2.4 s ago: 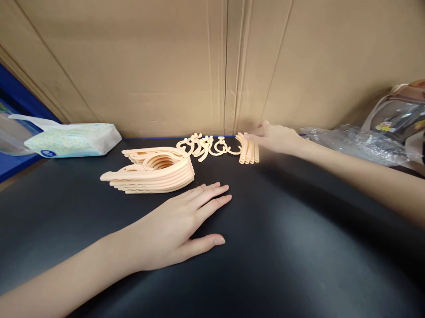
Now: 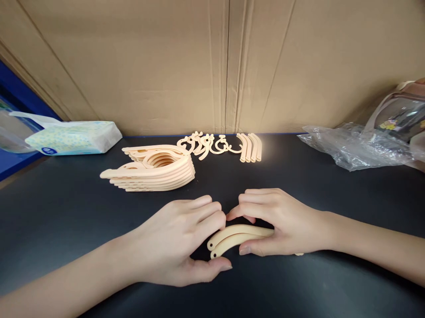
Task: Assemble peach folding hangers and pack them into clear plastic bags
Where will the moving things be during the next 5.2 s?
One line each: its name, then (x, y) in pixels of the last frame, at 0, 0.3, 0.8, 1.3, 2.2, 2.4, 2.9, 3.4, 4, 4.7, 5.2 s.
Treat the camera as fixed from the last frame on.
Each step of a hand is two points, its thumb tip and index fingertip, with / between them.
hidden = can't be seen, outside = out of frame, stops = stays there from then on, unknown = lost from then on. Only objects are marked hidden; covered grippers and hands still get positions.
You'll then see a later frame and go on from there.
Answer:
peach hanger hook: (232, 150) (232, 150) (232, 150) (230, 150) (250, 178) (260, 193) (264, 202) stops
left hand: (229, 258)/(220, 241) (232, 263)/(220, 243) (210, 211)/(233, 212) (219, 222)/(232, 205) (219, 220)/(233, 205) (219, 220)/(234, 205) (219, 220)/(234, 205) (219, 220)/(232, 205) (210, 130)/(191, 131) (210, 144)/(195, 139) (205, 141)/(190, 138)
right hand: (237, 258)/(230, 227) (239, 265)/(230, 226) (249, 209)/(237, 220) (239, 152)/(238, 154) (260, 181)/(266, 189) (266, 193)/(274, 203) (268, 207)/(281, 216) (262, 210)/(275, 216) (261, 216)/(278, 215) (259, 214)/(278, 213) (260, 213)/(278, 213)

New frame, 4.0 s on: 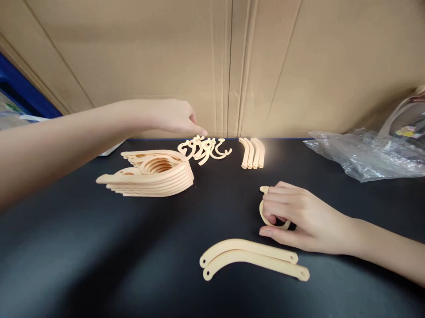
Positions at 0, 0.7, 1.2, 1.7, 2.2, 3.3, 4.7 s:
small peach hanger clip pieces: hidden hidden (202, 146) (209, 142) (217, 138) (242, 198) (231, 199)
left hand: (211, 136)/(192, 135) (212, 149)/(196, 143) (206, 145)/(192, 142) unknown
right hand: (261, 230)/(280, 230) (260, 227)/(280, 228) (260, 226)/(280, 228) (260, 227)/(280, 229) (260, 226)/(279, 228) (261, 226)/(280, 229) (274, 196)/(279, 205)

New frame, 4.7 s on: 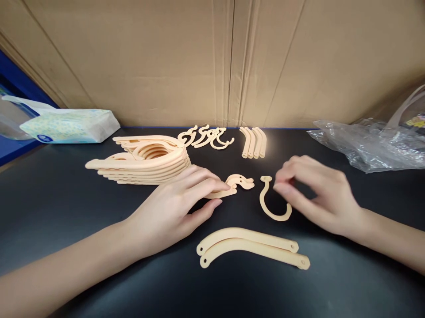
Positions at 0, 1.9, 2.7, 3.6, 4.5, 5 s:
peach curved hanger arm: (254, 248) (250, 294) (240, 245) (201, 219) (214, 226) (214, 227)
peach hanger hook: (267, 206) (279, 200) (277, 165) (268, 178) (271, 181) (266, 188)
left hand: (218, 199)/(231, 194) (216, 284)/(227, 262) (223, 203)/(221, 206) (225, 219)/(213, 236) (233, 230)/(249, 212) (236, 234)/(249, 210)
right hand: (275, 183)/(280, 193) (287, 180)/(274, 190) (266, 180)/(268, 192) (261, 198)/(268, 193) (263, 197)/(250, 177) (262, 204)/(246, 173)

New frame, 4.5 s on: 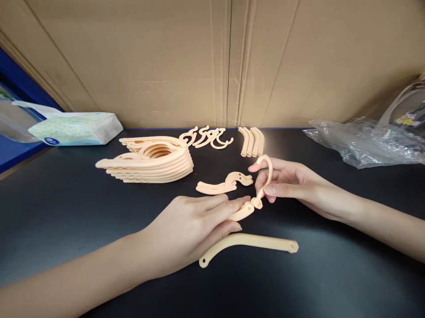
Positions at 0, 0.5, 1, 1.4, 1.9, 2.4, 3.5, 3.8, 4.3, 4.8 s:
peach hanger hook: (268, 177) (264, 184) (265, 182) (265, 181) (265, 181) (264, 183) (260, 191) (259, 191) (259, 187) (263, 184)
left hand: (233, 221)/(248, 206) (236, 224)/(248, 204) (240, 226)/(249, 206) (240, 228)/(249, 210) (241, 225)/(247, 214) (240, 228)/(249, 211) (236, 223)/(241, 217) (238, 221)/(233, 225) (234, 225)/(227, 224) (233, 223)/(229, 232)
right hand: (260, 190)/(248, 173) (260, 197)/(245, 170) (260, 195)/(245, 170) (261, 194)/(248, 170) (260, 193)/(248, 169) (260, 195)/(245, 171) (257, 187)/(247, 182) (256, 186)/(242, 169) (257, 206)/(251, 203) (260, 202)/(256, 198)

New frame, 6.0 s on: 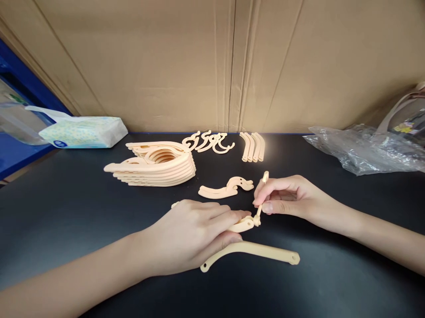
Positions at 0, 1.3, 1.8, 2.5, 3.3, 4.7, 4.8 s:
left hand: (239, 234)/(245, 224) (238, 236)/(246, 225) (239, 236)/(238, 225) (238, 235)/(235, 226) (239, 229)/(237, 222) stops

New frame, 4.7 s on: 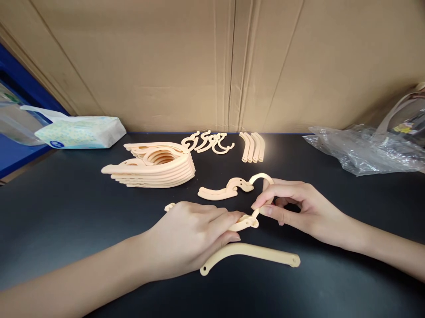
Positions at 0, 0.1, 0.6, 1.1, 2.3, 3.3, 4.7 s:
peach curved hanger arm: (214, 226) (214, 225) (210, 228) (206, 231) (200, 242) (195, 245) (194, 248)
peach curved hanger arm: (249, 250) (249, 250) (249, 250) (249, 250) (259, 256) (278, 219) (274, 230)
peach hanger hook: (265, 195) (264, 195) (265, 195) (262, 196) (244, 184) (239, 189) (241, 199)
left hand: (240, 233)/(237, 225) (240, 233)/(237, 224) (232, 230)/(238, 223) (228, 229)/(242, 223) (238, 214)/(244, 198) (242, 206)/(245, 219) (241, 225)/(250, 231)
right hand: (257, 207)/(253, 214) (257, 207)/(252, 213) (258, 207)/(250, 210) (254, 212)/(247, 214) (252, 264)/(249, 247) (257, 231)/(273, 220) (256, 238)/(267, 227)

